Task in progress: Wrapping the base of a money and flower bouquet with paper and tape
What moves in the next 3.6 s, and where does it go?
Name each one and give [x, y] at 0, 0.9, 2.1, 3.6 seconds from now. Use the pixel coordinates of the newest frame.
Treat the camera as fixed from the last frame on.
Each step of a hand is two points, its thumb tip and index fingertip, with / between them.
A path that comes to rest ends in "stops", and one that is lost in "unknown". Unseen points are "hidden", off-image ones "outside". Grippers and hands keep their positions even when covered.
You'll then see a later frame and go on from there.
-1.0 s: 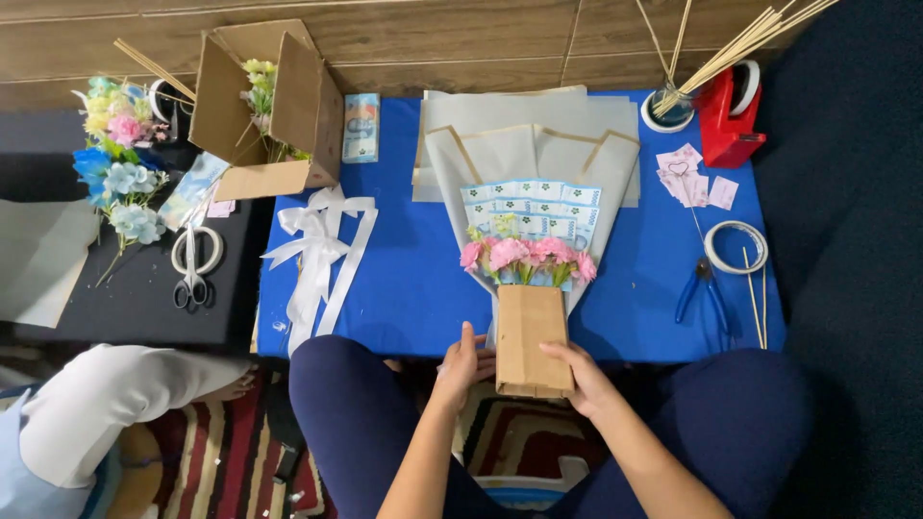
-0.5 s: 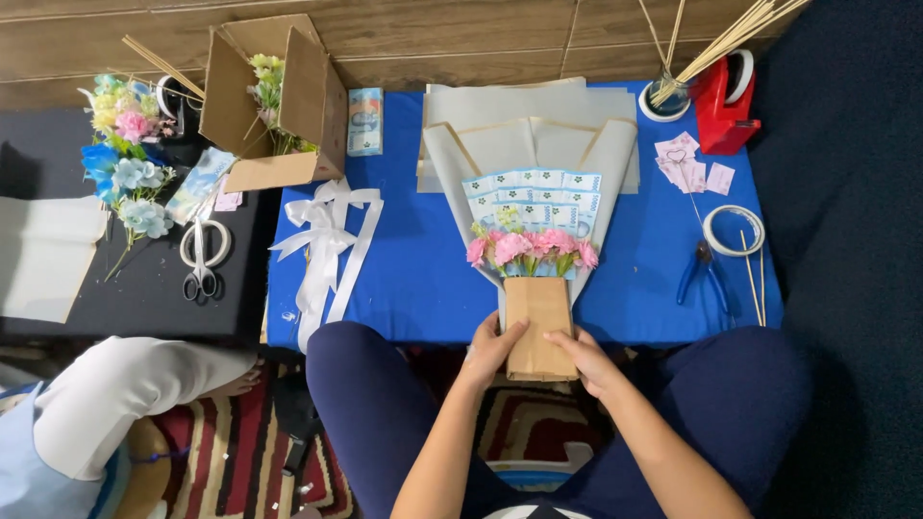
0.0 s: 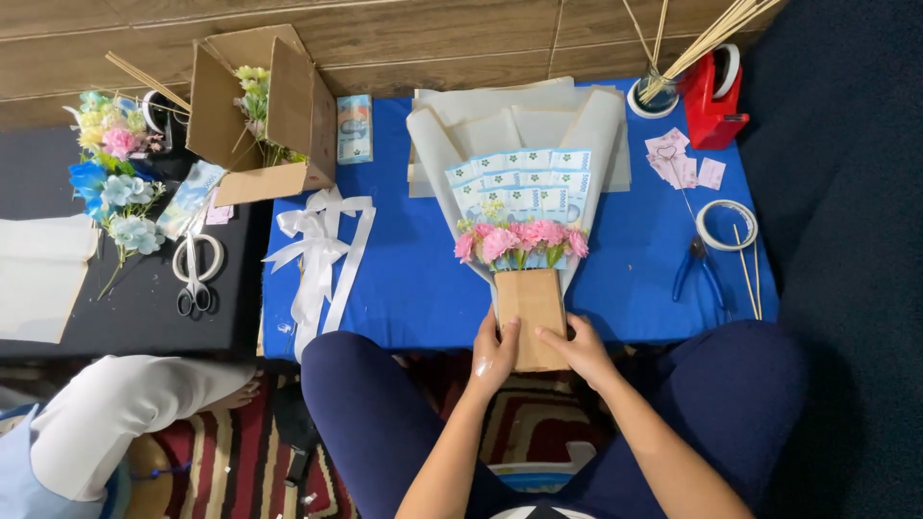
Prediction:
left hand: [525, 307]/[502, 293] [518, 321]/[495, 282] [551, 314]/[553, 290] [551, 313]/[553, 291]
right hand: [533, 332]/[550, 318] [569, 309]/[566, 287] [561, 299]/[561, 300] [561, 298]/[560, 297]

